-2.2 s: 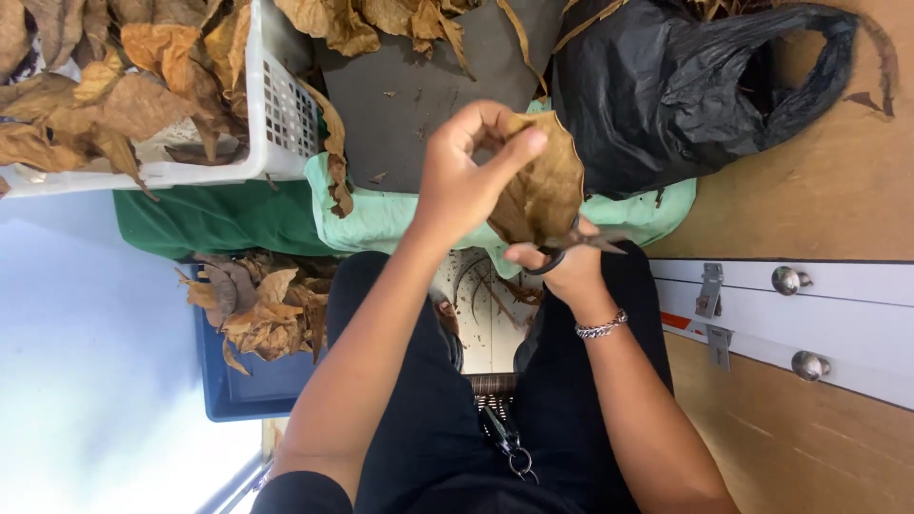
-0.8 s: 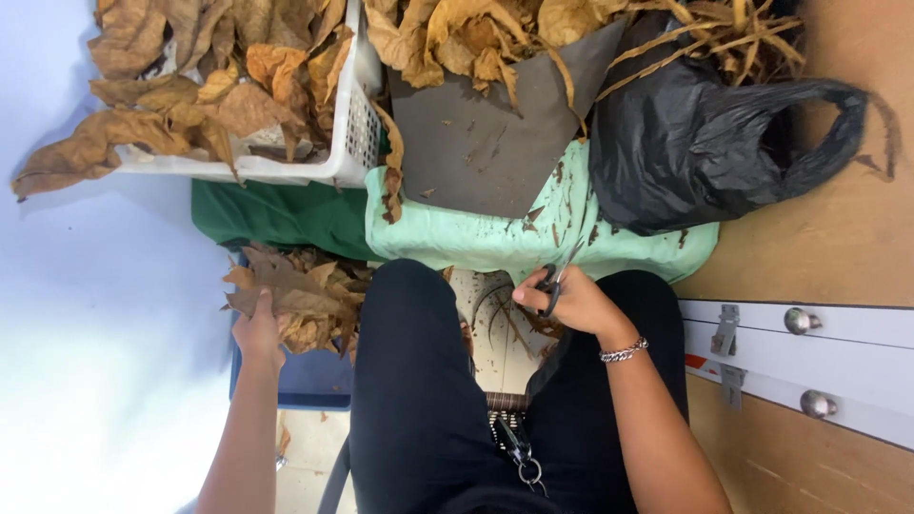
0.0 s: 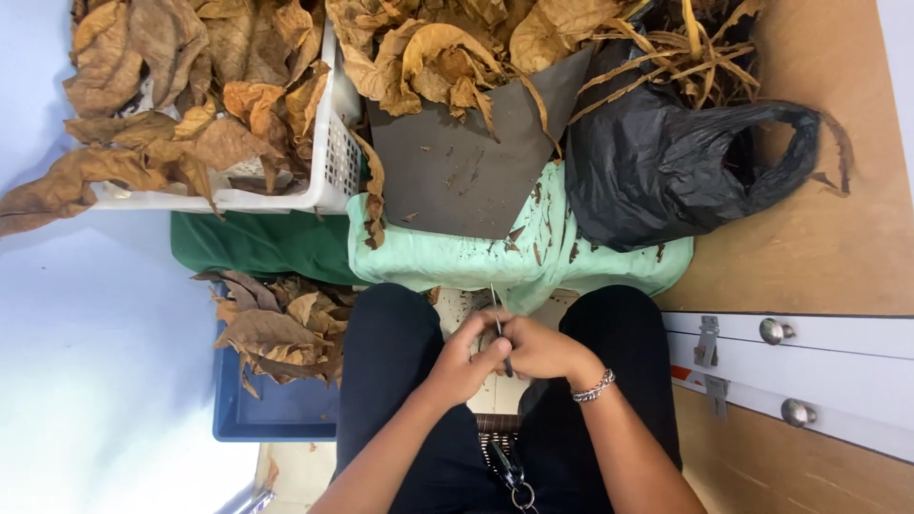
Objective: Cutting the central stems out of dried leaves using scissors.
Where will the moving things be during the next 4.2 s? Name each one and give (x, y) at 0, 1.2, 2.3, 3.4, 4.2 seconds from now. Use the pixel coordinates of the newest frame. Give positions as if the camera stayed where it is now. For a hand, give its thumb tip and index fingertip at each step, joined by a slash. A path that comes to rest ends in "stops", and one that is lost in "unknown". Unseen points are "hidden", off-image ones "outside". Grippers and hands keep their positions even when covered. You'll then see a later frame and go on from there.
black-handled scissors: (500, 331) (532, 280) (522, 253) (590, 250) (562, 257)
orange-brown dried leaf: (554, 31) (554, 31) (576, 1) (517, 261) (499, 190)
left hand: (510, 344)/(511, 314) (492, 125)/(482, 125) (551, 5)/(539, 19) (491, 264)/(495, 270) (492, 262)/(480, 243)
right hand: (489, 359)/(507, 374) (520, 309)/(518, 285) (517, 279)/(514, 259) (592, 266)/(564, 247) (531, 275)/(555, 251)

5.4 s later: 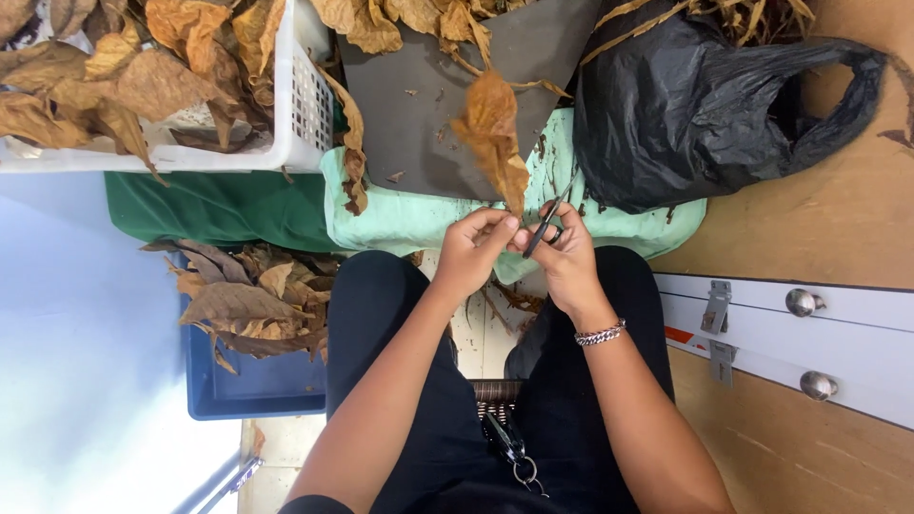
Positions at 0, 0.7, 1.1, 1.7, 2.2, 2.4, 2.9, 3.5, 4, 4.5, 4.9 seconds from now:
black-handled scissors: (547, 221) (516, 256) (521, 250) (520, 253) (519, 255) (519, 253) stops
orange-brown dried leaf: (493, 136) (469, 128) (473, 129) (480, 132) (479, 136) (482, 136) (478, 138) (488, 145) (476, 159) (490, 153) (500, 156)
left hand: (515, 221)/(518, 223) (505, 215)/(503, 219) (502, 217)/(501, 223) (498, 217)/(501, 227) (501, 218)/(502, 228) (502, 219)/(504, 227) (504, 222)/(505, 230) (512, 232)/(512, 238) (498, 214)/(497, 236) (505, 218)/(498, 238) (514, 226)/(502, 249)
right hand: (517, 234)/(541, 214) (499, 274)/(503, 270) (510, 269)/(514, 278) (509, 269)/(523, 292) (507, 271)/(522, 293) (508, 267)/(522, 293) (507, 267)/(525, 291) (510, 263)/(521, 286) (507, 266)/(518, 291) (510, 265)/(519, 287) (512, 256)/(519, 286)

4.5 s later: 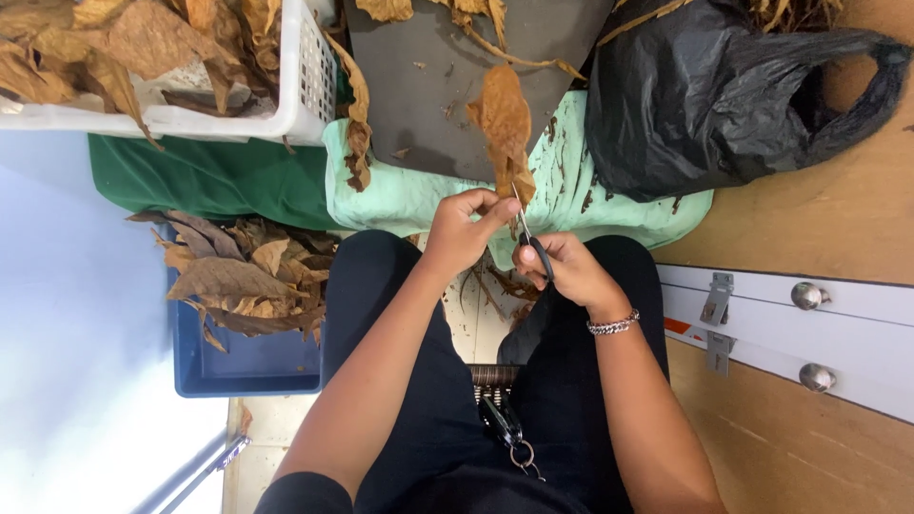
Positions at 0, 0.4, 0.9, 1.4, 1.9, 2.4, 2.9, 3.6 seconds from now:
orange-brown dried leaf: (504, 131) (515, 135) (516, 127) (523, 141) (529, 151) (525, 154) (519, 162) (526, 168)
left hand: (516, 200)/(507, 221) (526, 209)/(512, 232) (514, 200)/(513, 206) (521, 211)/(517, 222) (526, 220)/(522, 239) (521, 203)/(514, 218) (525, 209)/(515, 225) (528, 219)/(523, 222)

